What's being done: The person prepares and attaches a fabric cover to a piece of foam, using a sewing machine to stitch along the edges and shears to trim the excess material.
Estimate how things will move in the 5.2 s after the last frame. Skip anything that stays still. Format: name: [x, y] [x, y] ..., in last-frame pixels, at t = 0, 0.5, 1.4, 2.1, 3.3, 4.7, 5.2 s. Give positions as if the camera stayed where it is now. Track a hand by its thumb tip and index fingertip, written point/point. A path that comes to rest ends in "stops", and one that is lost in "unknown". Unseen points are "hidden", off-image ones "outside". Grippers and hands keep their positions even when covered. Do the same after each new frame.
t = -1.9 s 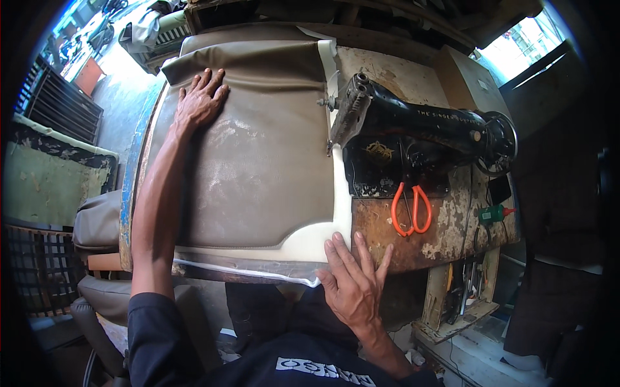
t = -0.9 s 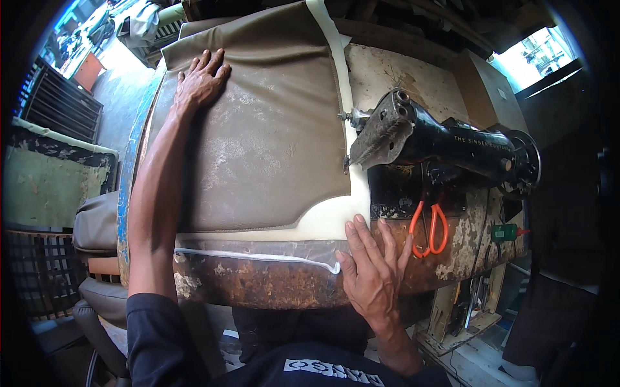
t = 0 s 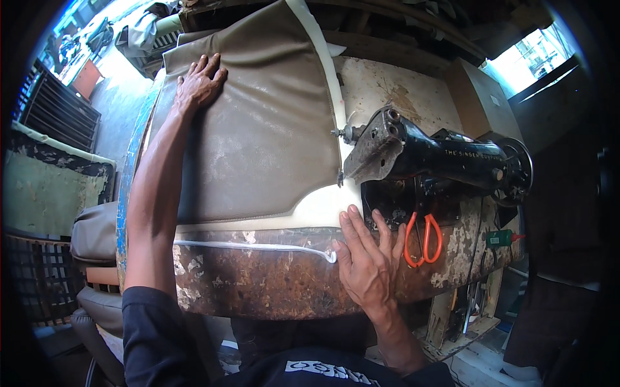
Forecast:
gray-brown vinyl panel with foam backing: [258, 134] [253, 123] [196, 214] [174, 285] [177, 280] [196, 219] [201, 240]
orange-handled shears: [421, 213] [421, 213] [421, 213] [417, 204] [390, 270] [375, 320] [345, 357]
left hand: [224, 71]/[215, 53] [203, 138]/[203, 116] [320, 212]/[307, 169] [248, 303]/[240, 268] [259, 300]/[279, 279] [223, 174]/[217, 140] [293, 324]/[306, 307]
right hand: [336, 246]/[343, 215] [369, 140]/[354, 142] [501, 116]/[502, 121] [409, 232]/[423, 209] [399, 284]/[377, 270] [361, 335]/[384, 309] [337, 373]/[347, 359]

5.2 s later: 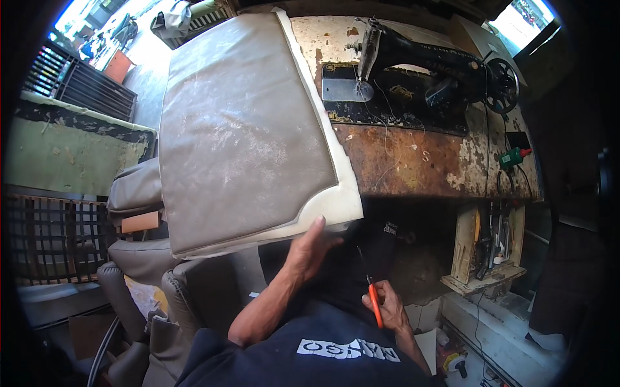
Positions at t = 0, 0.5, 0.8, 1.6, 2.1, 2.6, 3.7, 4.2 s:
gray-brown vinyl panel with foam backing: [247, 135] [246, 141] [247, 145] [245, 159] [247, 168] [248, 178] [247, 194] [253, 199]
orange-handled shears: [370, 283] [348, 259] [345, 260] [339, 248] [334, 241] [322, 236] [302, 233] [309, 221]
left hand: [320, 216]/[334, 210] [319, 226]/[322, 226] [319, 239]/[318, 240] [315, 281]/[314, 276] [309, 306]/[303, 297] [290, 325]/[285, 315] [247, 341]/[237, 333] [242, 352]/[232, 342]
right hand: [361, 299]/[372, 289] [336, 272]/[343, 264] [333, 272]/[337, 270] [326, 261]/[333, 259] [322, 251]/[327, 251] [309, 245]/[317, 253] [291, 237]/[297, 249] [304, 223]/[299, 235]

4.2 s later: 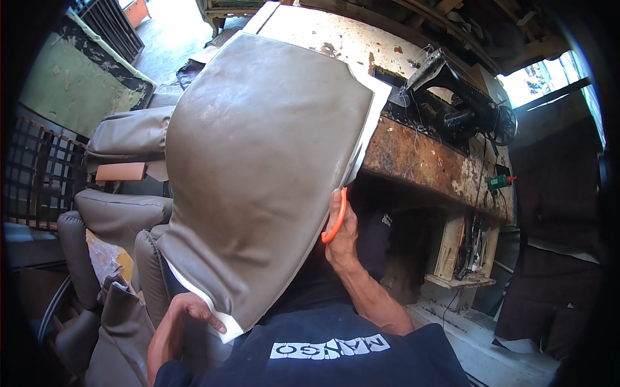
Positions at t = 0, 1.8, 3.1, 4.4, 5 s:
gray-brown vinyl panel with foam backing: [262, 169] [273, 176] [318, 99] [299, 128] [293, 133]
orange-handled shears: [344, 191] [395, 180] [365, 208] [369, 202] [370, 200]
left hand: [223, 334]/[207, 323] [186, 300]/[188, 290] [352, 137]/[352, 111] [338, 165]/[335, 130] unknown
right hand: [337, 193]/[324, 206] [388, 187]/[375, 193] [362, 215]/[347, 223] [366, 204]/[354, 215] [364, 198]/[351, 210]

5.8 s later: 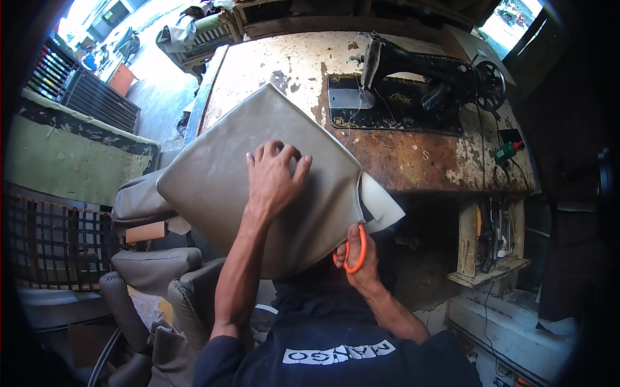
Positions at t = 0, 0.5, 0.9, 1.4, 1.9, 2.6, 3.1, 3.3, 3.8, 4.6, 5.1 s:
gray-brown vinyl panel with foam backing: [262, 188] [266, 190] [266, 193] [265, 197] [270, 203] [268, 207] [267, 210] [265, 216] [259, 231] [256, 246] [275, 233]
orange-handled shears: [360, 225] [371, 234] [369, 237] [357, 228] [351, 229] [345, 225] [338, 223] [335, 226] [319, 220] [312, 205] [400, 174]
left hand: [308, 165]/[295, 146] [314, 185]/[306, 150] unknown
right hand: [354, 226]/[343, 238] [368, 244]/[367, 246] [363, 249]/[367, 249] [351, 242]/[356, 239] [341, 239]/[347, 240] [337, 235]/[339, 236] [327, 239]/[335, 231] [322, 243]/[338, 232] [311, 244]/[316, 220] [303, 220]/[310, 202] [349, 204]/[364, 168]

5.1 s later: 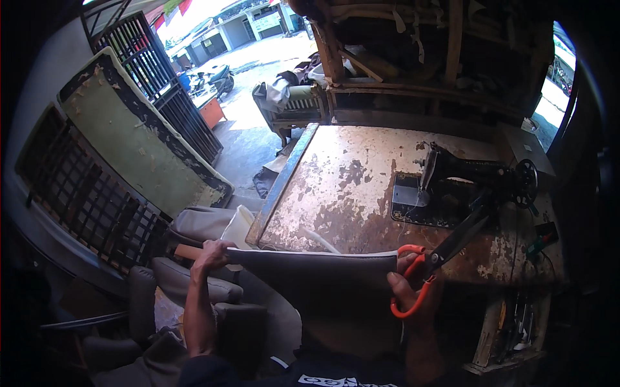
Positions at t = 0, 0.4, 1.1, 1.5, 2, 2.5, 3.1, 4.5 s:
gray-brown vinyl panel with foam backing: [325, 292] [293, 232] [339, 219] [338, 225] [330, 228] [336, 188] [337, 159] [325, 226]
orange-handled shears: [431, 261] [465, 279] [407, 330] [386, 336] [411, 320] [406, 300] [407, 328] [380, 306]
left hand: [237, 260]/[235, 253] [228, 127]/[226, 122] [376, 297]/[372, 299] [376, 300]/[381, 303] [347, 328]/[347, 326] [210, 238]/[207, 228] [331, 176]/[324, 163] [360, 289]/[375, 270]
right hand: [389, 277]/[406, 253] [439, 287]/[456, 272] [398, 336]/[398, 333] [376, 345]/[380, 340] [399, 326]/[397, 327] [390, 311]/[396, 304] [396, 336]/[401, 329] [372, 312]/[371, 316]

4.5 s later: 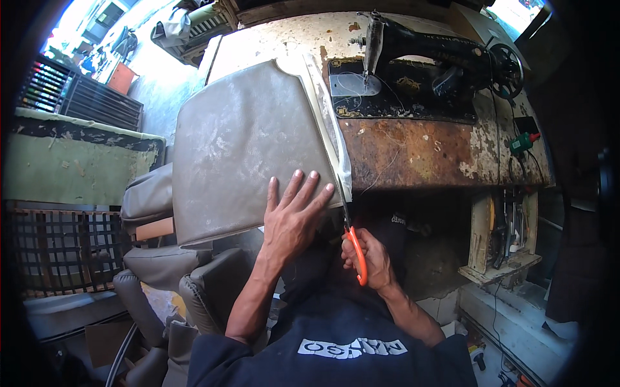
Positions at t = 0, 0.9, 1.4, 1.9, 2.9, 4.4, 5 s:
gray-brown vinyl panel with foam backing: [252, 150] [252, 160] [254, 174] [252, 191] [249, 196] [248, 202] [248, 207]
orange-handled shears: [350, 228] [345, 224] [346, 216] [346, 210] [360, 208] [342, 216] [322, 205]
left hand: [319, 213]/[330, 187] [320, 236]/[333, 216] [314, 264]/[336, 250] [305, 290]/[327, 281] [303, 171]/[297, 136] [297, 146]/[289, 139] [295, 157]/[288, 155]
right hand: [343, 240]/[343, 240] [339, 236]/[338, 242] [336, 230]/[336, 233] [337, 221]/[334, 226] [359, 215]/[356, 220] [328, 238]/[341, 220] [306, 229]/[313, 213]

